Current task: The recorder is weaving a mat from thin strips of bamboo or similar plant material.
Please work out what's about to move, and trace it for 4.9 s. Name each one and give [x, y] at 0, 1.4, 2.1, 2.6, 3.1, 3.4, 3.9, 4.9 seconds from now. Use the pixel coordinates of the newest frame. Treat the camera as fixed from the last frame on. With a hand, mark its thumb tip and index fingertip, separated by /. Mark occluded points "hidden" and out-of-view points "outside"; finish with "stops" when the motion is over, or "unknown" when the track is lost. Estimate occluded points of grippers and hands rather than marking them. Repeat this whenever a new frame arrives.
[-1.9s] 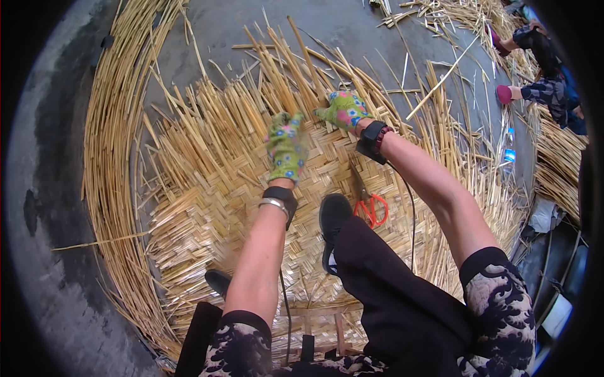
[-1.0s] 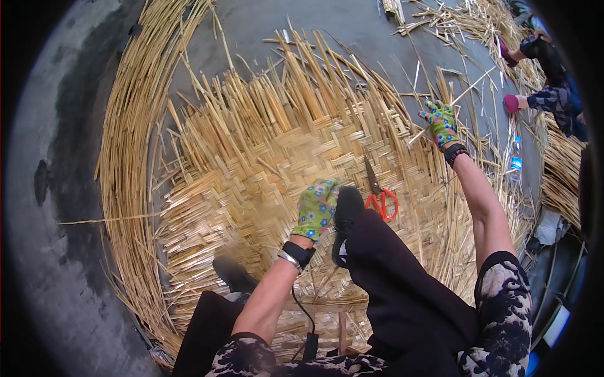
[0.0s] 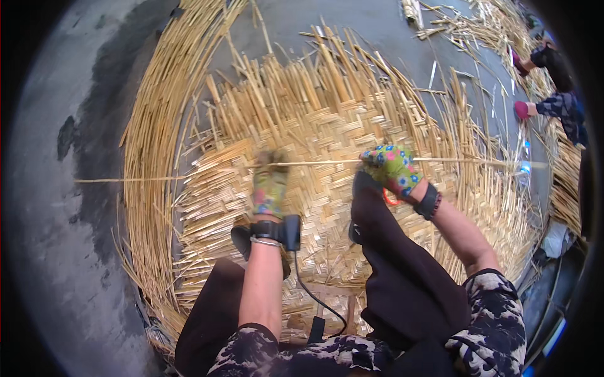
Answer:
orange-handled scissors: [390, 196] [398, 177] [388, 175] [406, 154] stops
pale bamboo strip: [396, 161] [340, 115] [357, 115] [349, 118] [352, 127] [351, 130] [346, 123] [334, 113]
left hand: [259, 156]/[267, 150] [354, 144]/[352, 139] [363, 147]/[363, 145] [338, 131]/[334, 127] [342, 130]/[338, 128] [344, 133]/[341, 134] [331, 123]/[328, 121] [324, 122]/[321, 118]
right hand: [367, 170]/[363, 160] [399, 179]/[405, 158] [386, 165]/[388, 155] [356, 145]/[352, 150] [352, 151]/[351, 155] [352, 144]/[350, 146] [345, 140]/[340, 138] [338, 136]/[335, 131]

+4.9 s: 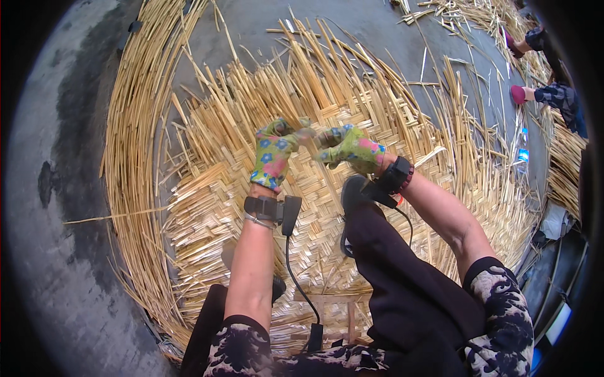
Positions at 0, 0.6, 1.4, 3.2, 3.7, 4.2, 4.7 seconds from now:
orange-handled scissors: [397, 197] [397, 197] [397, 197] [383, 175] [391, 182] [378, 190] [378, 190]
pale bamboo strip: [308, 143] [298, 134] hidden hidden hidden hidden hidden
long bamboo strip: hidden hidden hidden hidden hidden [315, 149] [357, 179]
left hand: [301, 138]/[297, 132] [297, 126]/[292, 120] [314, 101]/[312, 93] [321, 140]/[318, 126] [372, 196]/[374, 183] [319, 159]/[321, 155] [318, 166]/[326, 157]
right hand: [318, 157]/[314, 148] [316, 169]/[315, 162] [309, 110]/[303, 101] [372, 182]/[375, 179] [351, 167]/[350, 153] [336, 184]/[331, 180] [347, 180]/[339, 169]

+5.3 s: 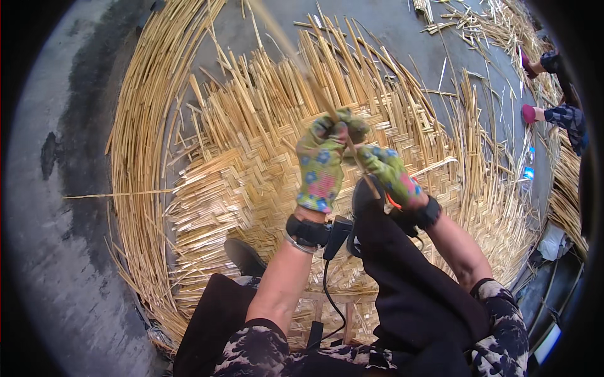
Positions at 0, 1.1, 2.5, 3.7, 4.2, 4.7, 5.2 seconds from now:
long bamboo strip: [319, 94] [273, 104] [236, 130] [224, 150] [273, 55] [321, 27] [307, 33]
left hand: [343, 123]/[349, 119] [337, 152]/[334, 154] [339, 182]/[335, 170] [288, 157]/[283, 150] [244, 121]/[242, 112] [279, 128]/[263, 118] [278, 120]/[269, 115]
right hand: [363, 160]/[356, 146] [348, 160]/[346, 157] [349, 178]/[348, 187] [331, 184]/[335, 186] [371, 95]/[365, 96] [332, 82]/[328, 84] [329, 77]/[332, 76]

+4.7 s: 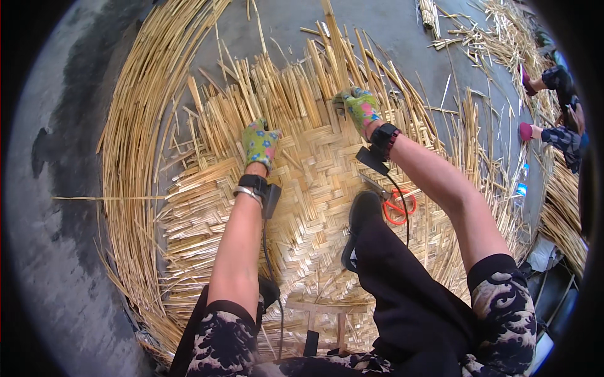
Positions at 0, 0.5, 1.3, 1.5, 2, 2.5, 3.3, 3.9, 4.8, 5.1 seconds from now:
long bamboo strip: [333, 33] [318, 38] [323, 48] [315, 46] [310, 43] [310, 40] [314, 38] [329, 42] [302, 31] [298, 27]
left hand: [282, 136]/[265, 124] [281, 128]/[272, 122] [281, 114]/[277, 115] [262, 121]/[262, 124] [273, 121]/[284, 120] [260, 121]/[275, 114] [268, 121]/[277, 111] [262, 118]/[271, 106] [245, 92]/[285, 100] [238, 80]/[293, 91]
right hand: [340, 92]/[336, 93] [338, 86]/[340, 86] [331, 92]/[330, 91] [322, 93]/[328, 91] [319, 97]/[323, 90] [317, 96]/[320, 94] [329, 82]/[326, 83] [342, 89]/[339, 90] [326, 95]/[322, 94] [326, 95]/[324, 93]

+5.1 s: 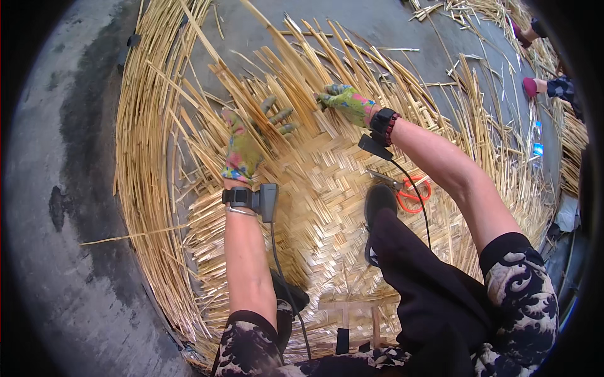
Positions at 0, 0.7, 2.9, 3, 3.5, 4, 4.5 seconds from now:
long bamboo strip: [274, 36] [202, 54] [262, 157] stops
left hand: [224, 108]/[282, 103] [232, 109]/[274, 104] [338, 127]/[329, 128] [338, 126]/[330, 124] [347, 112]/[339, 114] [344, 106]/[336, 100] [346, 107]/[337, 96]
right hand: [319, 96]/[317, 94] [321, 111]/[316, 106] [360, 113]/[362, 107] [363, 112]/[363, 107] [366, 92]/[369, 75] [353, 103]/[360, 93] [346, 104]/[354, 95]

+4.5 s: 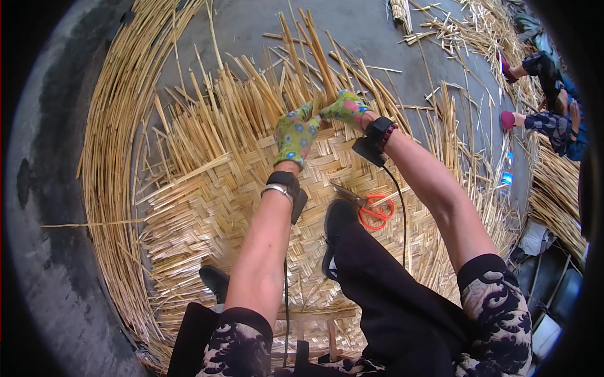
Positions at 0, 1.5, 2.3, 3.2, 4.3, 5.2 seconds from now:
left hand: [317, 118]/[309, 106] [315, 144]/[311, 123] [212, 154]/[199, 146] [206, 168]/[202, 164] [250, 146]/[237, 131] [150, 210]/[151, 207]
right hand: [317, 115]/[327, 107] [328, 105]/[333, 91] [229, 157]/[230, 153] [224, 162]/[228, 153] [298, 120]/[295, 101] [380, 206]/[377, 187]

